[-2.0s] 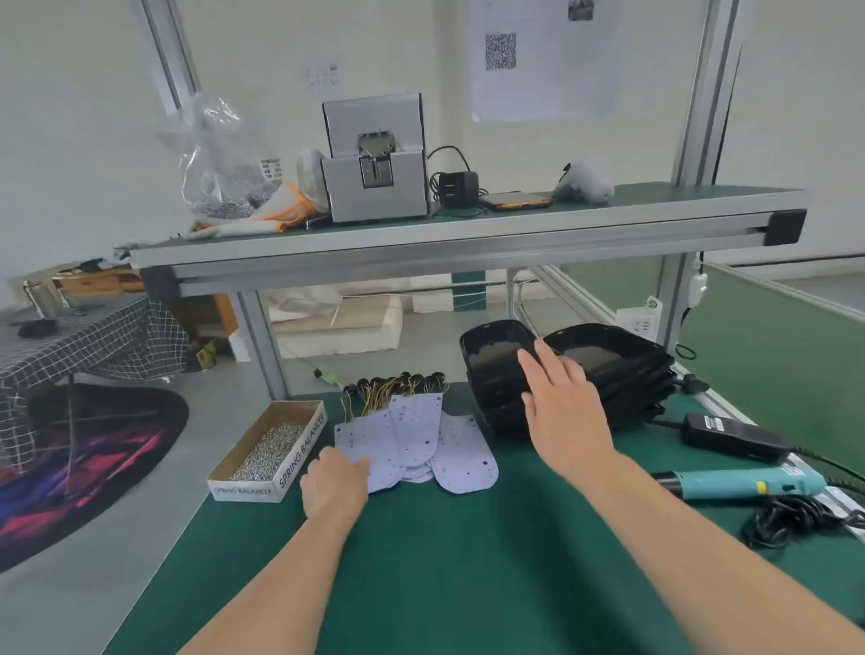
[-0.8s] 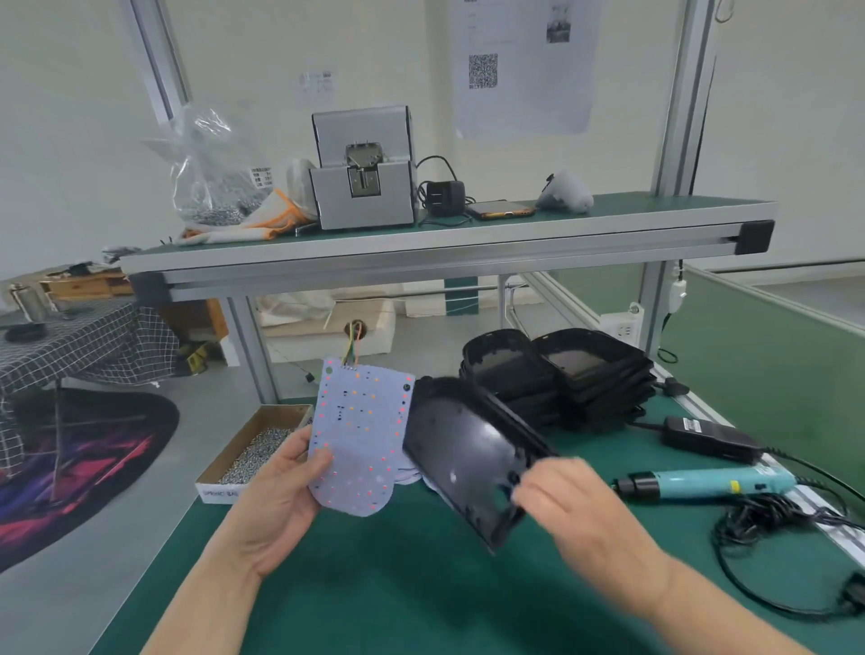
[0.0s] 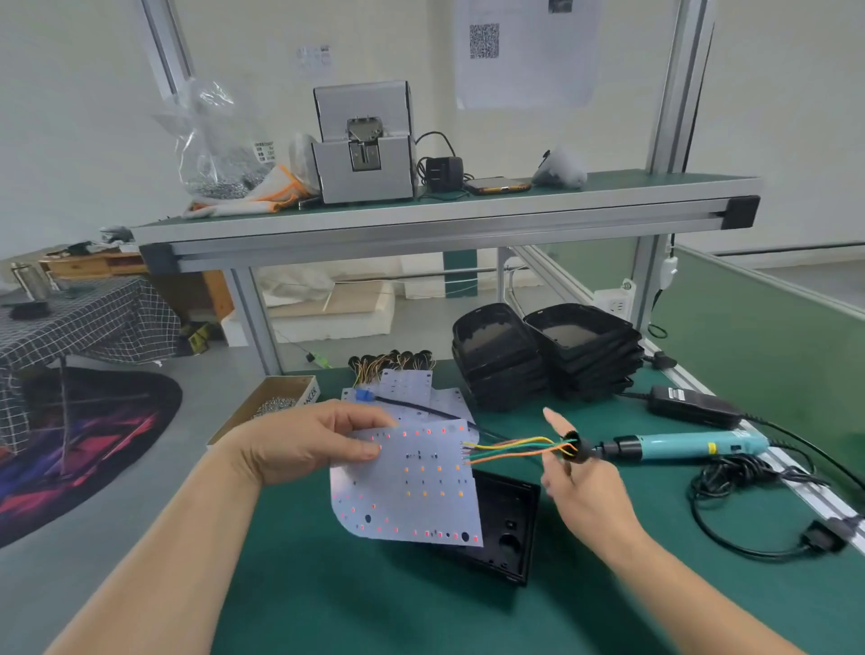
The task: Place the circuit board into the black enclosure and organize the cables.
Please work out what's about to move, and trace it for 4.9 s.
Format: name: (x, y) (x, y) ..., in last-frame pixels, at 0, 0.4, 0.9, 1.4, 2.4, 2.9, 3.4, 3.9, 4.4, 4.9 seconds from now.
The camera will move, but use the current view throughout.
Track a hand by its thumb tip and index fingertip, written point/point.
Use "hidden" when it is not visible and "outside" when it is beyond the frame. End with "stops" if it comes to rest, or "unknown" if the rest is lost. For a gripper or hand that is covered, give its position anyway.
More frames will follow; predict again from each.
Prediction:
white LED circuit board with cable: (408, 479) (390, 418) (427, 351) (410, 291) (425, 462) (412, 442) (397, 421) (323, 415) (405, 461) (369, 436)
black plastic enclosure: (476, 527) (476, 527) (476, 527) (476, 527) (470, 515) (466, 480) (466, 438) (385, 405) (444, 501) (410, 482)
left hand: (377, 452)/(403, 439) (368, 422)/(396, 410) (426, 376)/(432, 386) (425, 344)/(432, 349) (401, 464)/(414, 458) (393, 452)/(404, 447) (380, 439)/(387, 428) (318, 438)/(325, 418) (394, 500)/(406, 467) (360, 476)/(381, 438)
right hand: (547, 454)/(533, 420) (555, 417)/(511, 387) (503, 336)/(507, 324) (503, 380)/(495, 398) (508, 469)/(536, 490) (515, 434)/(521, 452) (504, 421)/(514, 369) (592, 484)/(570, 468) (472, 447)/(452, 439) (491, 475)/(491, 489)

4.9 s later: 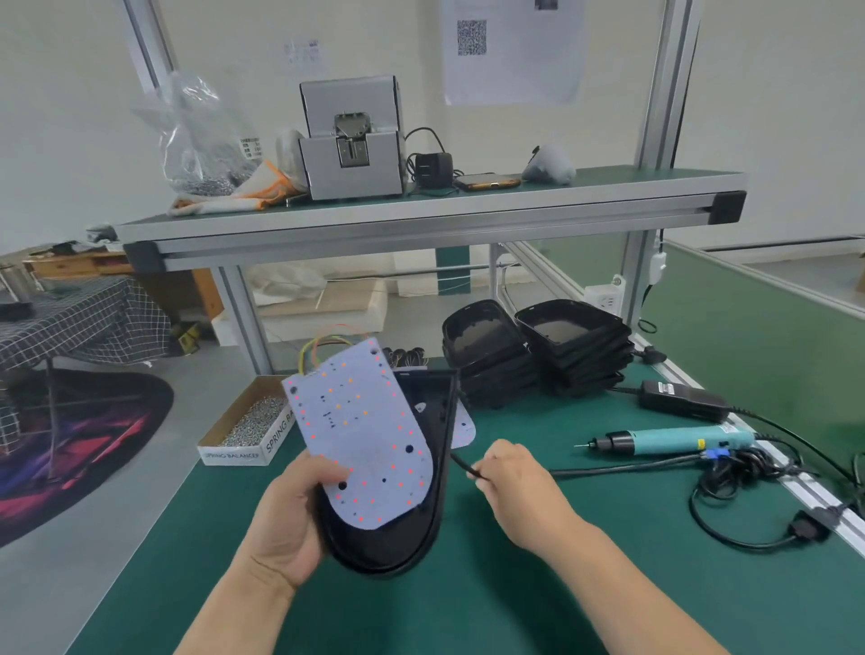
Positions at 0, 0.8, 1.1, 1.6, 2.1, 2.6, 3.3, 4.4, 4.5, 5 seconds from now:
white LED circuit board with cable: (359, 434) (420, 460) (413, 446) (420, 445) (418, 552) (411, 529) (421, 495) (419, 507) (418, 514) (403, 475)
black plastic enclosure: (401, 479) (422, 507) (415, 495) (414, 498) (420, 461) (422, 443) (422, 435) (429, 456) (430, 463) (402, 447)
left hand: (350, 474)/(371, 436) (364, 452)/(411, 446) (359, 432)/(405, 437) (396, 463)/(404, 472) (400, 500)/(400, 503) (408, 469)/(402, 485) (408, 448)/(418, 452) (408, 453)/(416, 459) (404, 456)/(411, 459) (383, 412)/(387, 418)
right hand: (483, 471)/(483, 485) (441, 411)/(445, 403) (458, 402)/(468, 414) (462, 393)/(459, 386) (438, 417)/(430, 415) (437, 401)/(435, 374) (446, 396)/(432, 395) (453, 423)/(417, 412) (454, 395)/(417, 401) (481, 377)/(478, 379)

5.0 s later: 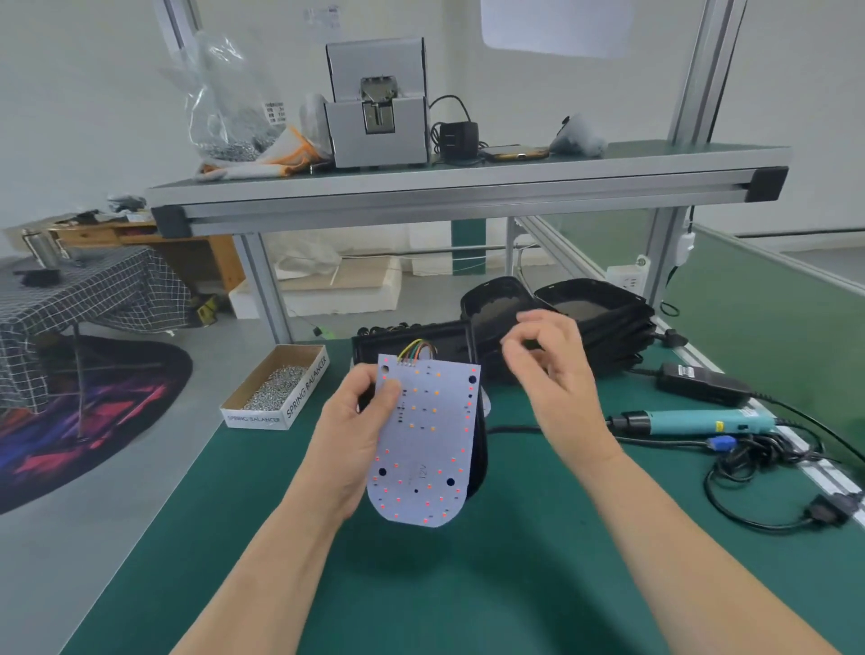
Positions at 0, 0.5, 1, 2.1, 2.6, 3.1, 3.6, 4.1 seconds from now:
white LED circuit board with cable: (423, 440) (438, 450) (439, 446) (431, 464) (432, 469) hidden hidden hidden
black plastic enclosure: (424, 412) (448, 441) (441, 450) (431, 465) (429, 471) (432, 462) (427, 491) (406, 469)
left hand: (405, 379)/(408, 385) (421, 386)/(390, 334) (390, 389)/(417, 365) (419, 401)/(412, 381) (411, 407)/(412, 378) (349, 431)/(387, 378) (409, 479)/(436, 436) (394, 440)/(391, 447)
right hand: (503, 349)/(499, 351) (464, 385)/(466, 393) (465, 371)/(463, 386) (469, 378)/(459, 382) (452, 429)/(427, 414) (430, 421)/(434, 432) (411, 435)/(403, 440) (437, 438)/(459, 446)

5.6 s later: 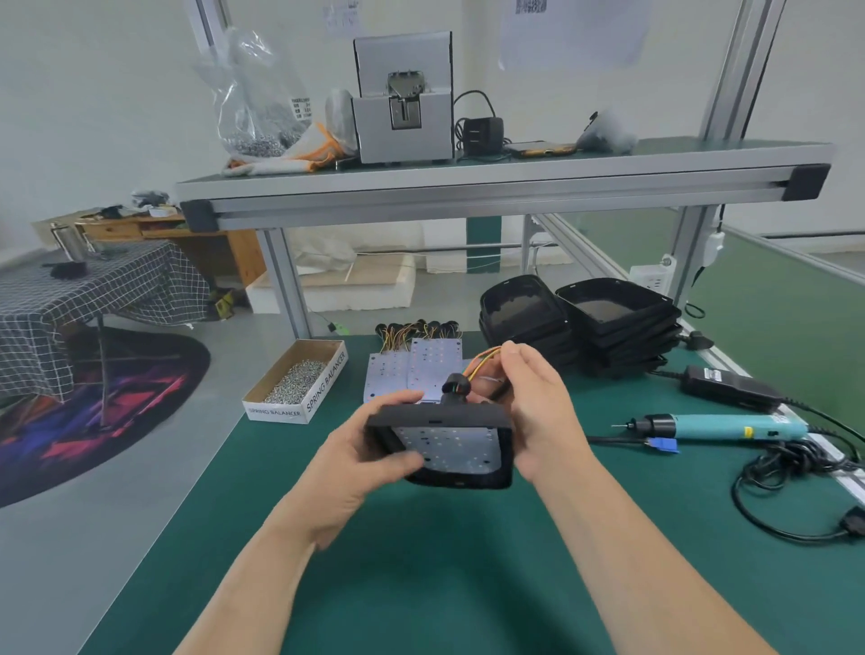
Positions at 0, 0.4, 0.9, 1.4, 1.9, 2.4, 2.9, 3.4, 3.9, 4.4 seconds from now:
white LED circuit board with cable: (453, 450) (416, 450) (394, 454) hidden hidden hidden (448, 466) (461, 473) (464, 477) (475, 472)
black plastic enclosure: (443, 443) (413, 456) (406, 454) (408, 443) (403, 456) (402, 470) (446, 466) (461, 473) (465, 475) (475, 474)
left hand: (425, 464)/(423, 400) (400, 402)/(413, 378) (407, 393)/(415, 376) (416, 412)/(437, 401) (410, 423)/(428, 408) (426, 411)/(432, 402) (447, 414)/(434, 384) (458, 428)/(456, 412) (469, 427)/(465, 407) (467, 415)/(464, 392)
right hand: (501, 345)/(492, 369) (452, 393)/(442, 383) (444, 382)/(448, 396) (447, 387)/(452, 414) (431, 388)/(427, 379) (437, 396)/(430, 399) (498, 354)/(471, 389) (473, 435)/(466, 418) (480, 430)/(476, 408) (481, 418)/(482, 404)

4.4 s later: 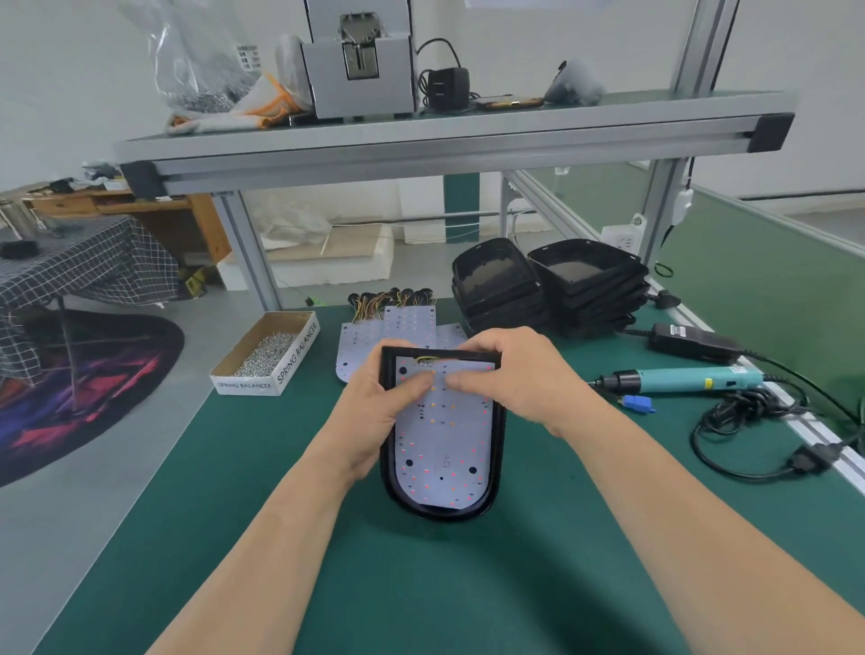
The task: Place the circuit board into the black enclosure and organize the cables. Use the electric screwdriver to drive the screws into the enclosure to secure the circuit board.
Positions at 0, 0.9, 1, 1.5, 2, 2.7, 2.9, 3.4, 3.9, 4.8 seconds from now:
white LED circuit board with cable: (443, 432) (458, 471) (457, 474) (462, 451) (462, 455) (462, 458) (461, 459) (457, 462) (461, 461) (463, 455)
black plastic enclosure: (443, 434) (457, 473) (457, 476) (461, 453) (461, 456) (461, 458) (460, 460) (455, 461) (459, 463) (463, 455)
cardboard box of screws: (265, 352) (265, 352) (265, 352) (267, 352) (285, 417) (284, 419) (269, 413) stops
teal electric screwdriver: (679, 381) (679, 381) (679, 381) (679, 381) (679, 381) (679, 381) (679, 381) (679, 381) (679, 381) (699, 383)
left hand: (435, 377)/(430, 354) (449, 404)/(436, 386) (449, 408)/(439, 400) (291, 394)/(279, 372) (285, 400)/(291, 413) (280, 418)/(287, 427) (277, 411)/(284, 420) (393, 415)/(393, 403) (443, 432)/(436, 438) (445, 429)/(438, 433)
right hand: (448, 379)/(450, 366) (467, 382)/(474, 396) (468, 390)/(486, 407) (480, 389)/(479, 398) (479, 394)/(480, 405) (476, 394)/(479, 404) (475, 394)/(479, 404) (472, 393)/(485, 399) (530, 341)/(541, 368) (678, 372)/(744, 372)

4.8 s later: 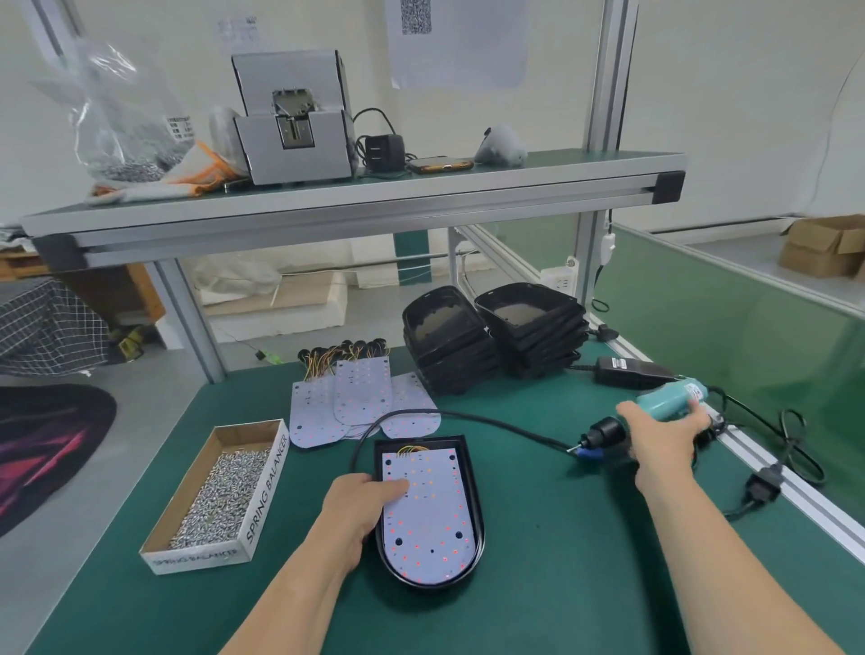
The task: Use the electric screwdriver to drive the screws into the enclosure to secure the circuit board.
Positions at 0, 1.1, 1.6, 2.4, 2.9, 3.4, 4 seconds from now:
white LED circuit board with cable: (427, 515) (444, 486) (448, 431) stops
black plastic enclosure: (428, 512) (437, 496) (427, 455) stops
teal electric screwdriver: (643, 413) (537, 474) (543, 446) stops
left hand: (406, 489)/(398, 494) (421, 466)/(402, 484) unknown
right hand: (623, 405)/(680, 399) (543, 402)/(566, 425) unknown

